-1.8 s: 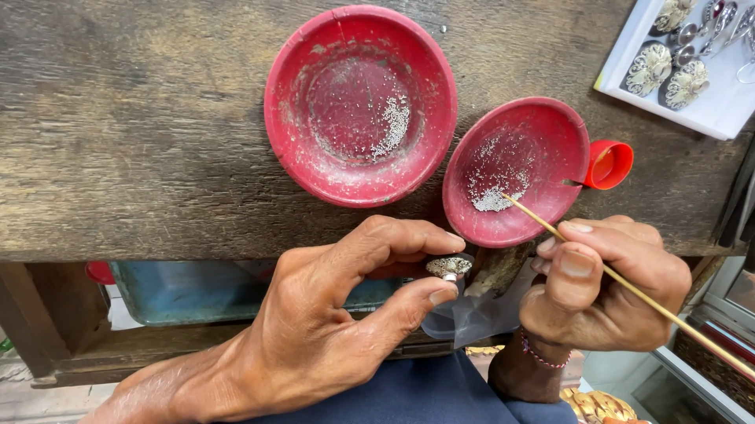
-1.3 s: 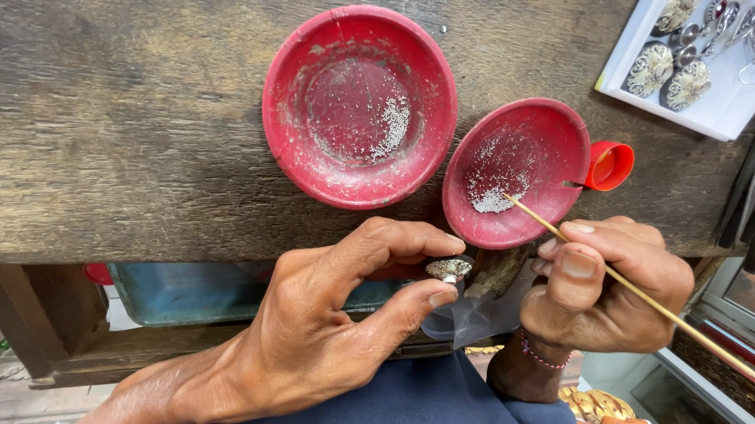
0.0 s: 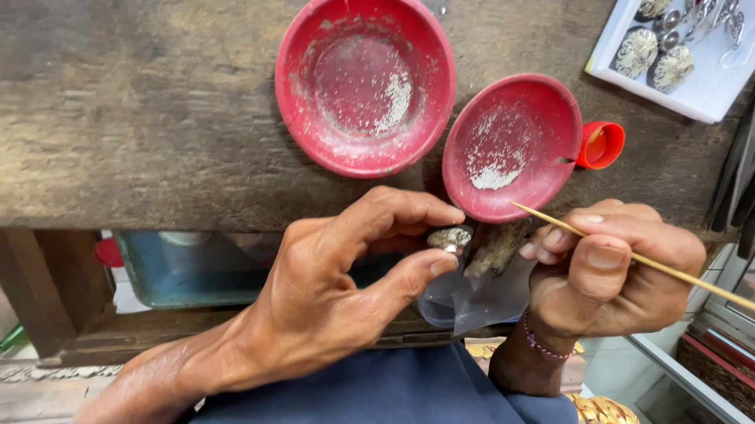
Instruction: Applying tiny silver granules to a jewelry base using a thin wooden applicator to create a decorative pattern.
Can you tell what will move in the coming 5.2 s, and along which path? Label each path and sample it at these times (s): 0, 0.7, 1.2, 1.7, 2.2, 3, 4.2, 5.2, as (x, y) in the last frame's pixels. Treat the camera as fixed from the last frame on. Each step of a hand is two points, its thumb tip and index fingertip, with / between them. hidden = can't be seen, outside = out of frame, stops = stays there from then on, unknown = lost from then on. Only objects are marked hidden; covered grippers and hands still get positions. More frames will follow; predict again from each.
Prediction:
thin wooden applicator stick: (637, 257) (607, 278) (605, 272) (604, 274) (600, 268) (605, 267) (634, 246) (634, 266)
ornate oval silver jewelry base: (449, 238) (448, 257) (447, 255) (448, 256) (447, 255) (449, 253) (456, 236) (456, 234)
left hand: (450, 263)/(453, 214) (451, 280)/(460, 238) (450, 279)/(458, 236) (449, 280)/(460, 237) (447, 278)/(460, 237) (450, 276)/(461, 233) (451, 260)/(460, 214) (453, 259)/(460, 212)
right hand: (610, 233)/(596, 223) (589, 267)/(572, 252) (579, 259)/(563, 248) (584, 262)/(564, 249) (582, 259)/(561, 245) (591, 260)/(573, 244) (598, 214)/(586, 207) (593, 235)/(587, 210)

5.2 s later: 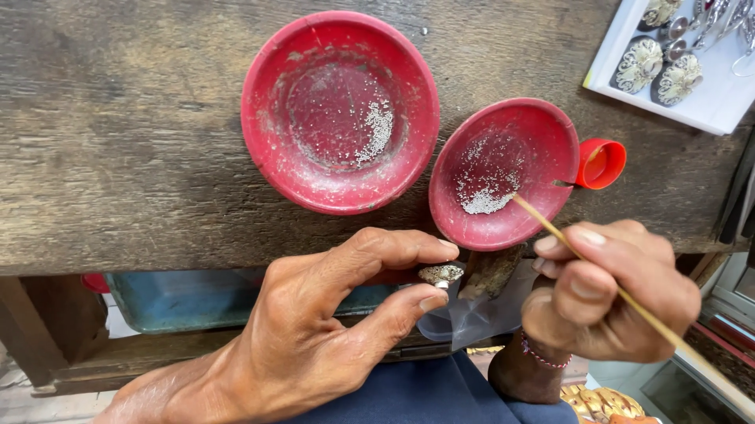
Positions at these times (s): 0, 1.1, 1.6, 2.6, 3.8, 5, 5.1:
ornate oval silver jewelry base: (441, 273) (437, 277) (437, 275) (435, 274) (436, 276) (435, 289) (433, 288)
left hand: (439, 300)/(445, 249) (436, 302)/(443, 254) (434, 302)/(441, 253) (434, 300)/(441, 251) (434, 302)/(444, 254) (432, 311)/(443, 263) (433, 313)/(440, 264)
right hand: (588, 270)/(583, 236) (608, 282)/(617, 237) (599, 263)/(614, 249) (575, 247)/(582, 239) (576, 245)/(580, 236) (634, 303)/(615, 271) (619, 316)/(609, 283)

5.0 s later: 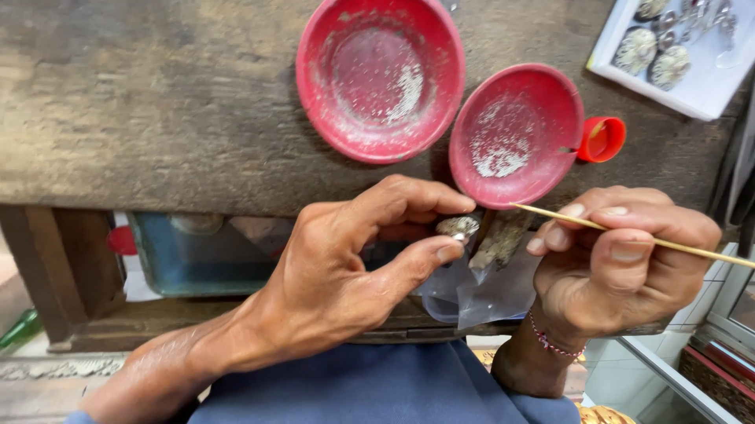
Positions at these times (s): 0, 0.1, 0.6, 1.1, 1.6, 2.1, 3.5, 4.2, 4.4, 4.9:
thin wooden applicator stick: (642, 238) (625, 245) (607, 256) (606, 251) (603, 248) (603, 245) (602, 230) stops
right hand: (637, 232)/(618, 220) (623, 245)/(613, 229) (586, 251)/(573, 233) (585, 241)/(570, 232) (585, 243)/(570, 230) (587, 239)/(572, 227) (594, 217)/(574, 219) (601, 223)/(578, 219) stops

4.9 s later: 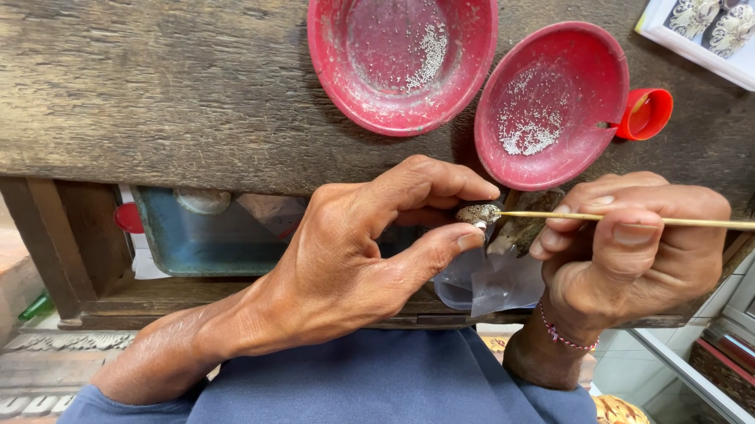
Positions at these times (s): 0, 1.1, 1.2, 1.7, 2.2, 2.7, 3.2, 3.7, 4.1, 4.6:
thin wooden applicator stick: (645, 220) (644, 222) (643, 221) (643, 222) (642, 222) (642, 222) (650, 231) (671, 238) (690, 254) outside
right hand: (643, 208)/(612, 205) (639, 209)/(609, 205) (639, 209)/(609, 205) (636, 207)/(609, 205) (639, 211)/(611, 209) (640, 209)/(609, 205) (660, 219)/(625, 210) (672, 234)/(647, 214) (687, 245)/(668, 222) outside

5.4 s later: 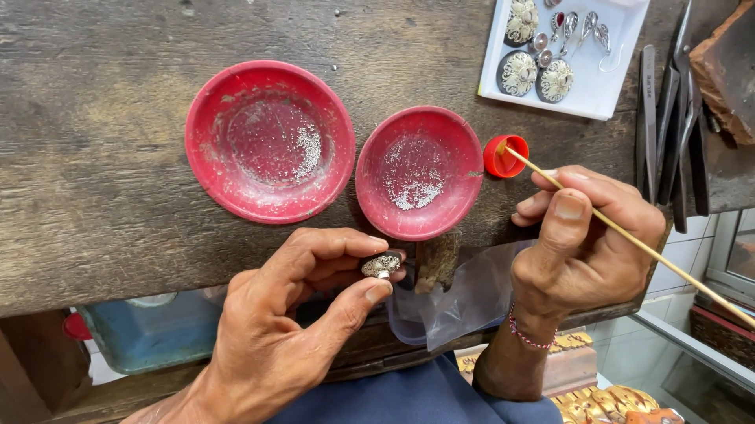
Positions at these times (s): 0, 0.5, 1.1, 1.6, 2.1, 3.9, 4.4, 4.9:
thin wooden applicator stick: (631, 239) (627, 235) (588, 273) (513, 341) (510, 346) (509, 336) (552, 291) (531, 250)
ornate oval silver jewelry base: (381, 265) (378, 263) (373, 266) (364, 273) (364, 275) (364, 269) (369, 263) (368, 258)
left hand: (384, 290)/(376, 247) (382, 289)/(374, 245) (378, 289)/(369, 249) (373, 295)/(363, 254) (373, 296)/(362, 256) (374, 290)/(362, 251) (373, 287)/(366, 247) (365, 278)/(367, 240)
right hand: (578, 187)/(575, 180) (582, 193)/(584, 186) (578, 264)/(582, 240) (471, 315)/(476, 295) (463, 313)/(466, 298) (467, 321)/(462, 291) (522, 276)/(537, 254) (500, 225)/(505, 217)

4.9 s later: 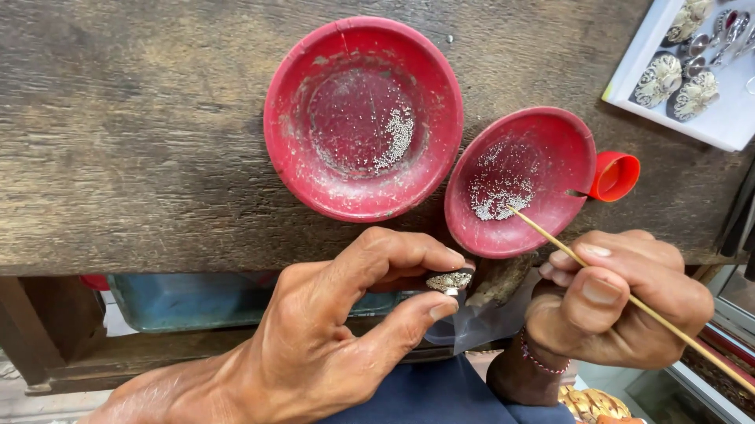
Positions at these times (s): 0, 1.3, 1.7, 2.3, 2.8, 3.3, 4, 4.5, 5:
thin wooden applicator stick: (635, 300) (631, 297) (638, 301) (654, 289) (653, 289) (658, 292) (656, 291) (657, 300) (659, 300)
right hand: (608, 267)/(598, 250) (597, 262)/(588, 249) (606, 262)/(597, 247) (629, 253)/(621, 242) (630, 254)/(619, 242) (633, 254)/(621, 239) (625, 252)/(622, 241) (614, 251)/(608, 237) (622, 255)/(619, 242)

